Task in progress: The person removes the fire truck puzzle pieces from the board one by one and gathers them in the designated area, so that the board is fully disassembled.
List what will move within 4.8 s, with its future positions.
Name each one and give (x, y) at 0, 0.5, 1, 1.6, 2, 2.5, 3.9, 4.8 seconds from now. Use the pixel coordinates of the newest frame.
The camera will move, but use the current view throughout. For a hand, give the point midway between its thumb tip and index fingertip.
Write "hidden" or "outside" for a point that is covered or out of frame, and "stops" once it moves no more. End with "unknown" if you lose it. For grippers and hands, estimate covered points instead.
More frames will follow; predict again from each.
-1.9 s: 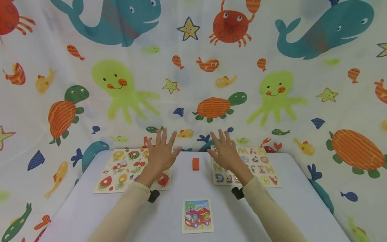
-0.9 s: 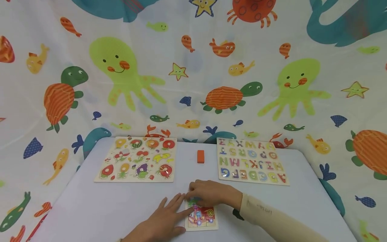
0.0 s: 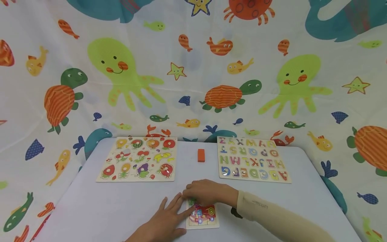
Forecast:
jigsaw piece with green tree and sky: (192, 202) (194, 195) (222, 194) (223, 195) hidden hidden hidden (224, 193)
jigsaw piece with sky and ladder base: (202, 200) (202, 200) (202, 200) (202, 200) (202, 200) (200, 198) (203, 196) (234, 194)
right hand: (186, 205) (188, 196) (219, 194) (216, 193) (197, 203) (195, 203) (199, 198) (231, 193)

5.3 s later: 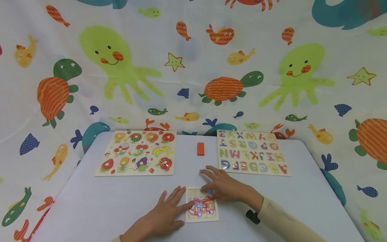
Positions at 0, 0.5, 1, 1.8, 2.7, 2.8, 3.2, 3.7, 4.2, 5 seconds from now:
jigsaw piece with blue sky and ladder tip: (209, 194) (208, 193) (224, 186) (248, 188) stops
jigsaw piece with truck cab window: (193, 203) (193, 203) (193, 203) (193, 203) (193, 203) (193, 203) (193, 203) (208, 197) (225, 200) (224, 201)
right hand: (203, 196) (203, 197) (223, 188) (241, 187) (190, 205) (190, 205) (188, 204) (208, 196) (223, 200) (217, 199)

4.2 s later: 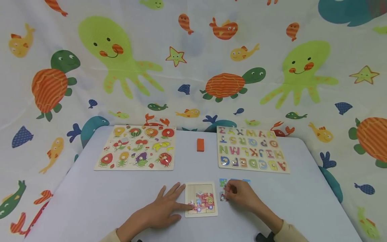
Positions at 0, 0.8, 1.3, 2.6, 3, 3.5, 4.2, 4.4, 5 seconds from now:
jigsaw piece with red truck body: (201, 198) (201, 198) (201, 198) (202, 194) (225, 195) (236, 197) hidden hidden hidden
jigsaw piece with yellow hose reel: (210, 200) (210, 200) (210, 200) (210, 200) (210, 200) (210, 200) (210, 200) (209, 199) (221, 196)
right hand: (222, 196) (216, 194) (196, 200) (195, 198) (221, 194) (232, 195) (204, 200) (204, 200) (217, 200)

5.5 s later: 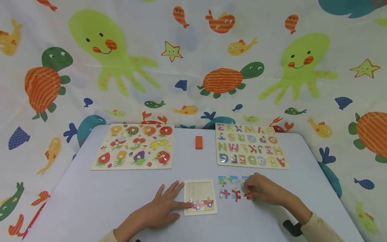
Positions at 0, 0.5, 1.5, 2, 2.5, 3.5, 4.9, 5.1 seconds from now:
jigsaw piece with truck bumper: (191, 208) (191, 208) (191, 208) (192, 205) (195, 202) (225, 209) hidden hidden
right hand: (244, 197) (240, 193) (190, 205) (189, 204) (192, 202) (220, 208) (196, 207) (196, 206)

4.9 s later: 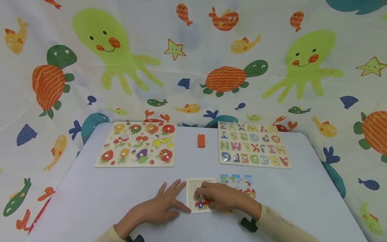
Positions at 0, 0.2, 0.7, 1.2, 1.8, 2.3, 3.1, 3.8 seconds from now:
jigsaw piece with truck front wheel: (201, 203) (202, 203) (201, 203) (239, 203) (239, 207) hidden hidden (240, 208)
jigsaw piece with truck rear wheel: (211, 203) (211, 203) (211, 203) (211, 203) (211, 203) (211, 203) (213, 208) (254, 208)
right hand: (198, 205) (198, 204) (198, 203) (236, 202) (238, 208) (210, 203) (208, 214) (250, 210)

